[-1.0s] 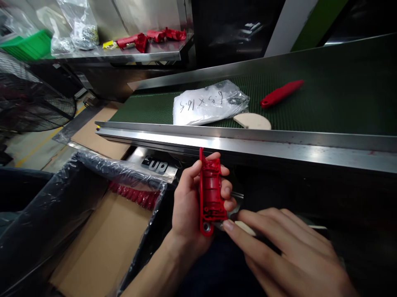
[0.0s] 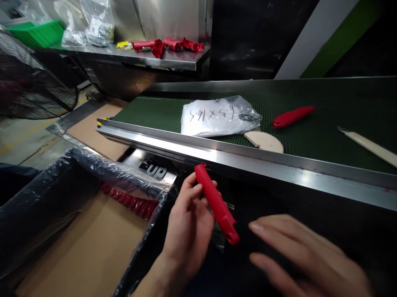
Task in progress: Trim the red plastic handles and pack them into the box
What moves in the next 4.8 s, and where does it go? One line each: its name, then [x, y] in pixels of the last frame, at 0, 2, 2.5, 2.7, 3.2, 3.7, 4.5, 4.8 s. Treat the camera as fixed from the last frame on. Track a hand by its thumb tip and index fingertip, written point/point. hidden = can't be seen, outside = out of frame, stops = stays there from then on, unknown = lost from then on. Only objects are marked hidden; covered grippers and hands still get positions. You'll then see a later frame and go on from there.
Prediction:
red plastic handle: [216, 204] hidden hidden hidden [193, 195] [245, 116] [228, 105] [220, 111]
labelled pack of plastic bags: [220, 116] [220, 116] [211, 119] [214, 120] [221, 117] [218, 108] [222, 118] [215, 114]
right hand: [265, 253]/[257, 232] [235, 122]/[235, 114] [233, 117]/[234, 111] [239, 113]/[239, 107] [247, 107]/[247, 98] [262, 108]/[263, 108] [244, 119]/[250, 115] [231, 121]/[235, 118]

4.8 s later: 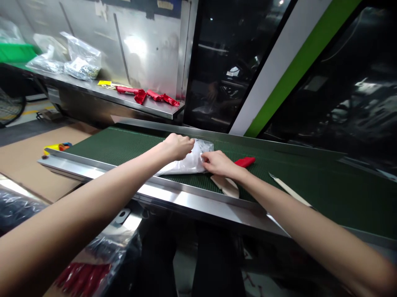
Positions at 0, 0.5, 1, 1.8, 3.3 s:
red plastic handle: [193, 157] [181, 165] [176, 166] outside [233, 284]
labelled pack of plastic bags: [189, 158] [188, 157] [188, 156] [193, 166] [193, 166]
small clear plastic bag: hidden hidden hidden [215, 286] [193, 287]
left hand: [191, 154]/[193, 145] [177, 170]/[187, 165] [175, 170]/[182, 166] [215, 292]/[211, 280] [183, 263]/[177, 267]
right hand: [202, 165]/[206, 162] [202, 170]/[202, 168] [198, 163]/[202, 163] [226, 286]/[216, 276] outside

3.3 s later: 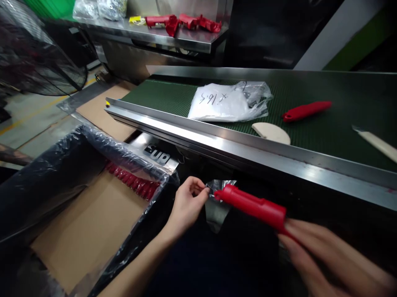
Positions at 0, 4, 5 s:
red plastic handle: [306, 111] hidden [208, 187]
left hand: [210, 187]/[205, 189] [154, 196]/[164, 188] [214, 189]/[214, 172]

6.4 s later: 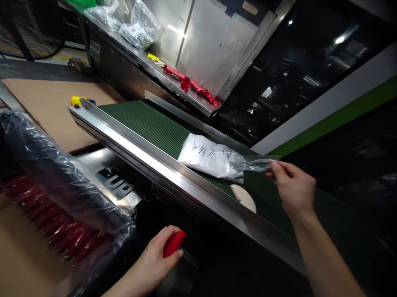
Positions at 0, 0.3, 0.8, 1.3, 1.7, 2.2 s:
red plastic handle: [174, 244] [175, 253] [181, 260] [180, 265] [220, 248] [196, 281]
small clear plastic bag: [254, 164] [241, 248] [196, 266] [180, 296] [184, 276] [181, 280]
left hand: [182, 250]/[182, 243] [194, 266]/[183, 258] [188, 261]/[183, 261] [177, 270]/[187, 242] [176, 254]/[178, 253] [184, 250]/[186, 256]
right hand: [277, 163]/[273, 162] [218, 272]/[216, 277] [200, 266]/[203, 283] [186, 269]/[181, 265] [238, 282]/[240, 268] outside

